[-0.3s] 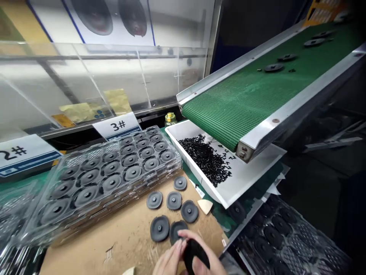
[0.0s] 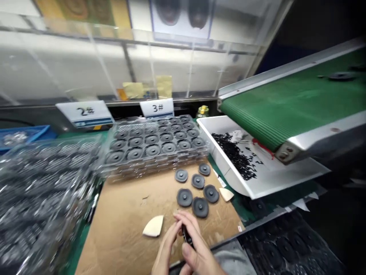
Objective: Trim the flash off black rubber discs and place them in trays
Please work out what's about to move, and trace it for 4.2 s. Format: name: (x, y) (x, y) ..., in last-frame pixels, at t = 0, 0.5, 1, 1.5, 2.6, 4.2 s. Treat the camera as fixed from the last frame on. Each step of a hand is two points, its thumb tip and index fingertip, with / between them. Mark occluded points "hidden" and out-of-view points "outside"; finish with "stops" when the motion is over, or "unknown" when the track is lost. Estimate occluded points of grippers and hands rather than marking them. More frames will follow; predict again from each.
black rubber disc: (186, 235) outside outside (116, 262) hidden outside
cream wedge sponge: (154, 226) (156, 225) (139, 241) outside (150, 270) outside
left hand: (183, 257)/(174, 227) outside/(93, 270) outside/(92, 260) outside/(119, 248) unknown
right hand: (185, 251)/(175, 217) (153, 233)/(147, 221) (122, 256)/(117, 248) outside (179, 240)/(165, 245) (130, 268)/outside

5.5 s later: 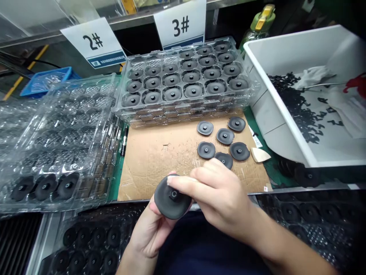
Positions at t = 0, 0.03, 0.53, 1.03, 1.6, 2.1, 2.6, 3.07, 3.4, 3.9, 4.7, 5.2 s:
black rubber disc: (173, 196) (172, 196) (163, 207) (156, 209) (149, 204) (155, 200) (155, 212) (150, 213) (158, 210) (156, 213) (143, 200) (153, 205)
cream wedge sponge: (170, 180) (168, 182) (195, 170) (138, 196) (187, 196) (151, 208) (148, 192) (187, 174) (159, 189) (134, 202) (140, 219) (175, 196)
left hand: (163, 192)/(168, 173) (164, 192)/(168, 172) (146, 212)/(163, 183) (144, 214)/(155, 182) (136, 223)/(145, 183) (153, 210)/(153, 182) (142, 213)/(153, 182) (129, 223)/(153, 188) (147, 214)/(159, 186) (134, 218)/(155, 184) (138, 207)/(145, 182) (143, 225)/(152, 185)
right hand: (194, 187)/(175, 184) (193, 184)/(173, 183) (199, 175)/(189, 164) (160, 209)/(136, 205) (191, 200)/(180, 187) (151, 222)/(134, 207) (177, 192)/(154, 192) (188, 183)/(180, 171) (161, 203)/(143, 199) (160, 199)/(139, 198) (140, 226)/(120, 215) (182, 206)/(163, 194)

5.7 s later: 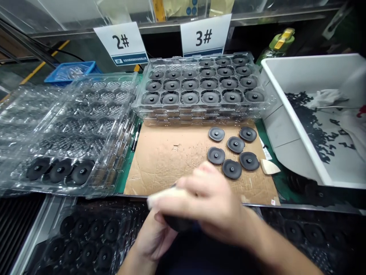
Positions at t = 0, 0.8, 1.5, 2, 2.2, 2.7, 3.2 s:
black rubber disc: (178, 218) (162, 192) (176, 225) (205, 223) (213, 220) (216, 215) (208, 210)
cream wedge sponge: (153, 201) (183, 165) stops
small wooden trimming pick: hidden (188, 184) (184, 234) (224, 229) (226, 229) (229, 221) (221, 214)
left hand: (168, 204)/(183, 184) (173, 209)/(131, 175) (187, 261)/(175, 187) (211, 246)/(179, 183) (216, 239)/(191, 190) (215, 228)/(212, 205) (210, 224)/(204, 200)
right hand: (182, 193)/(162, 192) (190, 180)/(189, 187) (186, 236)/(183, 230) (229, 236)/(222, 229) (231, 232)/(226, 225) (231, 222)/(232, 220) (224, 215)/(224, 212)

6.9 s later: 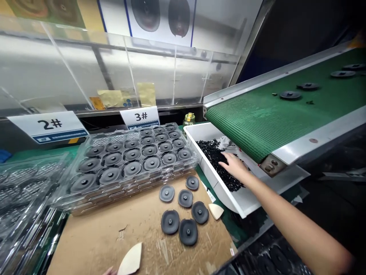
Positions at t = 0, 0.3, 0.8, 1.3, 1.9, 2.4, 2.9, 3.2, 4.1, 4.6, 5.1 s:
black rubber disc: hidden (217, 156) (225, 163) (233, 188) outside outside outside outside outside outside outside
cream wedge sponge: (131, 260) (131, 260) (131, 260) (131, 260) (131, 260) (128, 264) outside outside outside outside outside
right hand: (220, 159)/(219, 155) (214, 155)/(214, 150) (230, 155)/(220, 162) (236, 185)/(226, 173) outside (130, 266)/(129, 249) outside outside outside outside/(138, 265) outside

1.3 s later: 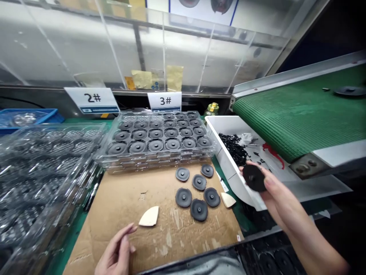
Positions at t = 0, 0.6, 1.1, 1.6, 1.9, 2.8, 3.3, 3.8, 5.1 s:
black rubber disc: (254, 178) (133, 273) (91, 269) (106, 259) (137, 259) (131, 273) outside (113, 266) outside
cream wedge sponge: (150, 217) (150, 217) (147, 219) (139, 251) outside outside (157, 231) (148, 252) (163, 238)
left hand: (131, 234)/(131, 226) outside/(132, 240) outside/(95, 247) (91, 274)/(104, 239) outside/(134, 240) unknown
right hand: (260, 176)/(249, 164) (147, 238)/(110, 271) (149, 220)/(149, 208) (145, 251)/(137, 242) outside outside (162, 238)/(155, 221) (147, 250)/(141, 246) (171, 234)/(162, 228)

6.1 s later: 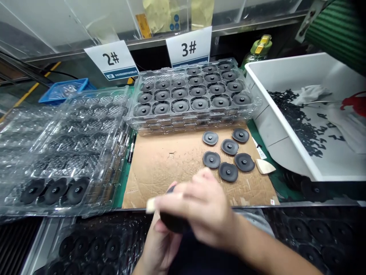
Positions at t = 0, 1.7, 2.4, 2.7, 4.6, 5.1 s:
black rubber disc: hidden (171, 221) (171, 221) (170, 221) (163, 220) (139, 226)
cream wedge sponge: (152, 205) (152, 205) (150, 224) (143, 212) (179, 172) (163, 183)
right hand: (182, 200)/(163, 197) (177, 201)/(161, 200) (184, 216)/(160, 212) (171, 205)/(154, 206) (181, 174)/(172, 169) unknown

